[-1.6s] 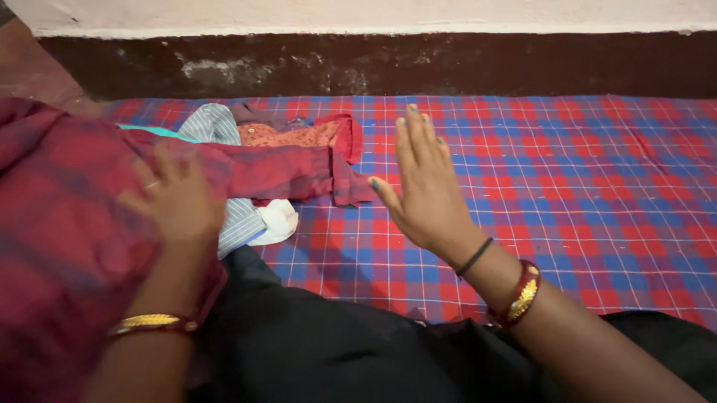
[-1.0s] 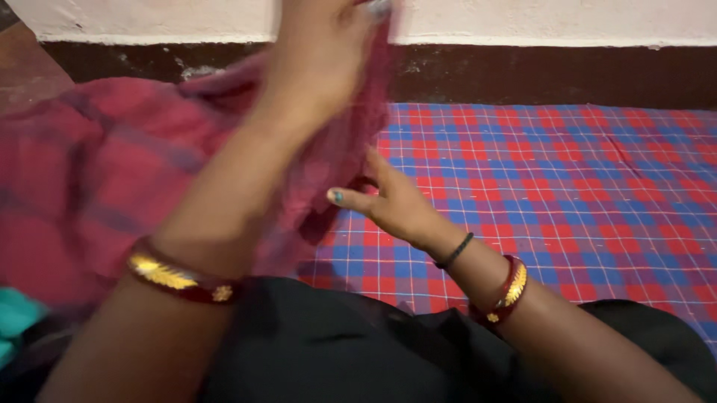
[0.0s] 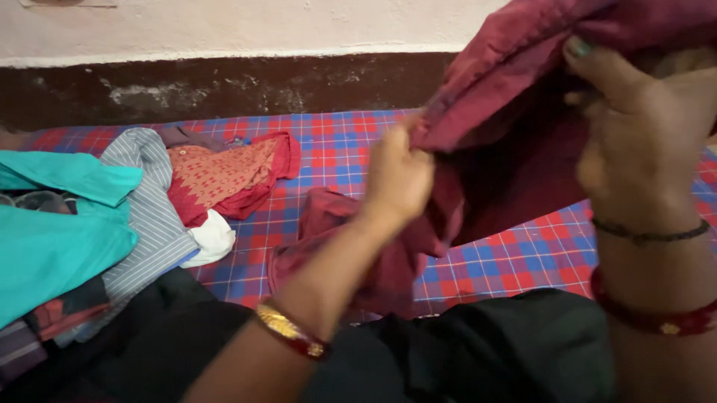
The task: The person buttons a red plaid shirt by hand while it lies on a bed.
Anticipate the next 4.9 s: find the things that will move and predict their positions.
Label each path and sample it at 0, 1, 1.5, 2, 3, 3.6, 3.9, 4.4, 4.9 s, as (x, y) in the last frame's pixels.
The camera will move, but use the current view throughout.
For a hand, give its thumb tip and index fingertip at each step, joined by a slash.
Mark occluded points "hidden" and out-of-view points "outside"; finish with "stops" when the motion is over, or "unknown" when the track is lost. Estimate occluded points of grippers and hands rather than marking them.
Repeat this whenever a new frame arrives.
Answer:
red plaid shirt: (493, 157) (393, 238) (387, 246) (396, 247) (386, 270) (387, 272) (382, 265) (387, 253) (382, 251)
left hand: (424, 147)/(434, 107) (376, 270)/(367, 262) (381, 229)/(379, 220) (386, 219)/(408, 193) (393, 243)/(404, 232) (403, 236)/(409, 227) (400, 216)/(398, 205) (390, 209)/(394, 193) (388, 196)/(393, 182)
right hand: (588, 50)/(618, 31) (430, 239)/(428, 232) (411, 189)/(407, 166) (426, 204)/(418, 199) (411, 247)/(409, 240) (420, 239)/(417, 231) (418, 210)/(415, 204) (411, 213)/(406, 207) (403, 205)/(400, 188)

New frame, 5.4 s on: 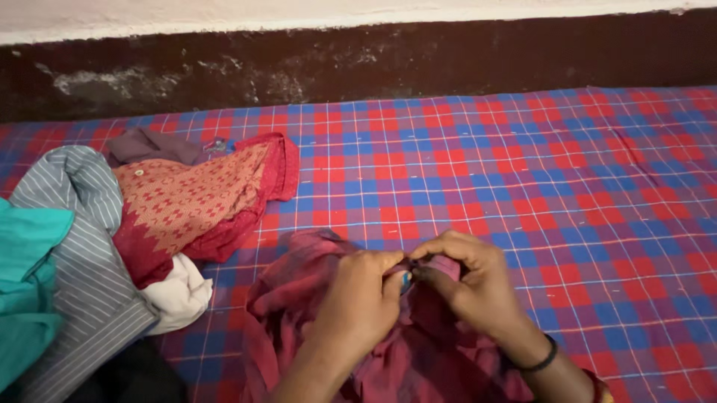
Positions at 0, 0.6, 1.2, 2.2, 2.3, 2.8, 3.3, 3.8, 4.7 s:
red plaid shirt: (401, 330) (400, 339) (394, 317) (392, 326) (395, 326) (395, 334) (398, 340) (395, 313) (390, 322)
left hand: (401, 273)/(404, 265) (409, 256)/(412, 256) (356, 226)/(359, 218) (392, 267)/(409, 254) (395, 270)/(412, 255) (404, 281)/(413, 269) (415, 278)/(420, 271) (353, 228)/(355, 220) (396, 260)/(428, 234)
right hand: (418, 268)/(413, 252) (437, 260)/(433, 257) (448, 255)/(456, 219) (430, 283)/(421, 261) (433, 283)/(424, 262) (434, 285)/(422, 263) (435, 280)/(442, 276) (473, 249)/(467, 241) (423, 276)/(426, 256)

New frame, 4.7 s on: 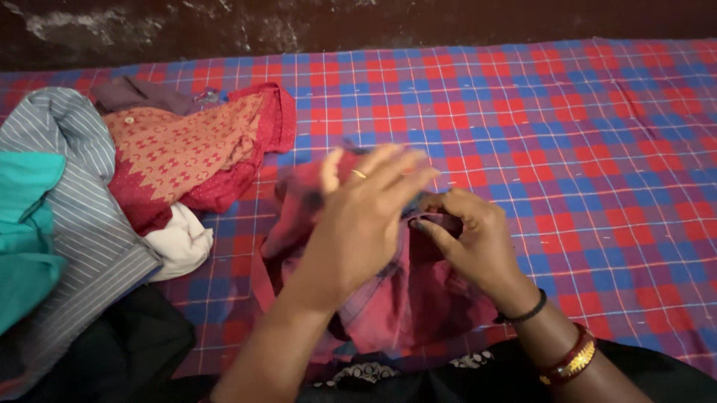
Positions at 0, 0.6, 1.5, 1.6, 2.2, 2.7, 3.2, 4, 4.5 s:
red plaid shirt: (387, 269) (390, 278) (395, 283) (395, 286) (397, 288) (402, 281) (385, 265) (382, 259) (383, 264)
left hand: (394, 204)/(426, 175) (418, 207)/(425, 199) (420, 218)/(432, 196) (413, 215)/(433, 195) (412, 217)/(419, 199) (419, 204)/(425, 194) (383, 174)/(392, 164) (338, 141)/(351, 134) (370, 162)/(380, 152)
right hand: (420, 224)/(423, 205) (435, 217)/(430, 200) (437, 220)/(438, 218) (435, 222)/(437, 218) (435, 216)/(435, 200) (442, 216)/(449, 208) (463, 202)/(466, 195) (439, 235)/(433, 196) (422, 231)/(417, 205)

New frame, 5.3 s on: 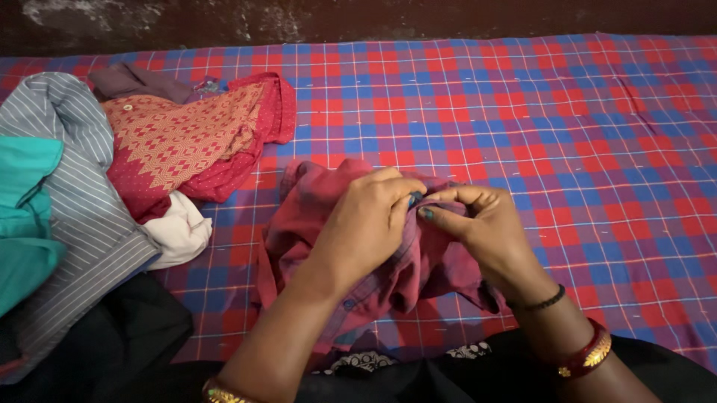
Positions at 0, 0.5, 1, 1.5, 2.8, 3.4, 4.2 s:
red plaid shirt: (387, 269) (388, 271) (404, 234) (379, 238) (424, 240) (390, 235) (386, 238)
left hand: (407, 195)/(423, 187) (418, 208)/(424, 195) (372, 227)/(368, 218) (420, 304)/(430, 280) (421, 234)/(458, 202) (404, 188)/(401, 173) (401, 190)/(420, 175)
right hand: (427, 213)/(422, 205) (434, 213)/(425, 204) (490, 187)/(486, 179) (477, 193)/(476, 189) (473, 193)/(469, 183) (444, 204)/(445, 181) (443, 185)/(443, 182)

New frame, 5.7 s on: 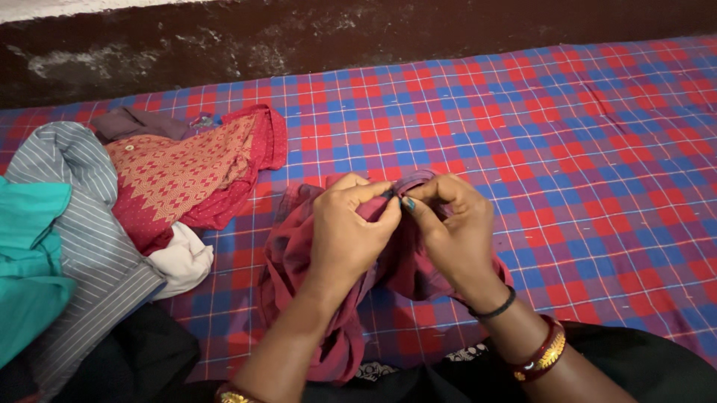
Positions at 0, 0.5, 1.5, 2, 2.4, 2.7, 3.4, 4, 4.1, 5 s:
red plaid shirt: (381, 263) (369, 258) (375, 210) (381, 226) (385, 229) (389, 233) (381, 226) (390, 228) stops
left hand: (396, 200)/(389, 179) (337, 177)/(336, 174) (290, 108)/(292, 78) (373, 170)/(387, 151) (385, 197)/(391, 180) (394, 199)/(396, 184) (346, 169)/(346, 161) (389, 226)/(396, 195) (382, 213)/(388, 201) (377, 198)/(381, 185)
right hand: (409, 201)/(414, 200) (410, 213)/(418, 215) (434, 211)/(437, 184) (488, 185)/(490, 156) (419, 201)/(426, 197) (417, 200)/(422, 199) (468, 178)/(477, 181) (457, 151)/(460, 154) (451, 154)/(448, 155) (410, 197)/(405, 183)

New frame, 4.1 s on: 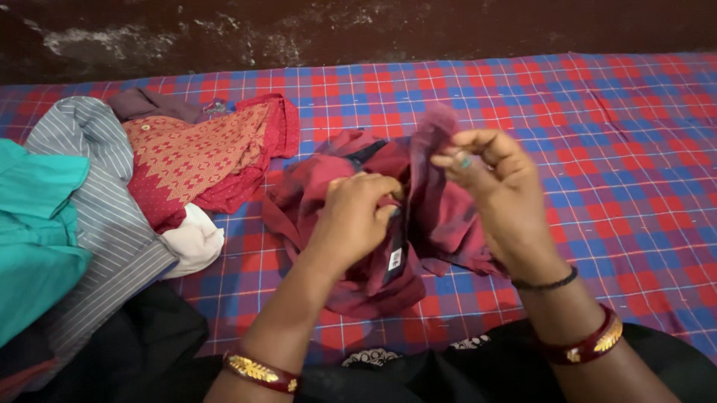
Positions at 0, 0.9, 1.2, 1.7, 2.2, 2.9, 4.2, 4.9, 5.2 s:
red plaid shirt: (398, 218) (396, 224) (397, 224) (395, 219) (393, 223) (401, 191) (415, 179) (418, 171) (420, 173)
left hand: (393, 204)/(400, 193) (389, 189)/(394, 177) (399, 190)/(399, 171) (370, 176)/(369, 167) (415, 181)/(421, 166) (353, 225)/(307, 191) (380, 138)/(384, 130) (417, 218)/(406, 189) (401, 198)/(386, 219)
right hand: (466, 149)/(463, 149) (421, 190)/(416, 177) (424, 187)/(427, 183) (470, 169)/(473, 168) (399, 226)/(410, 184) (427, 236)/(428, 189) (425, 220)/(413, 195) (479, 224)/(452, 186) (464, 214)/(461, 196)

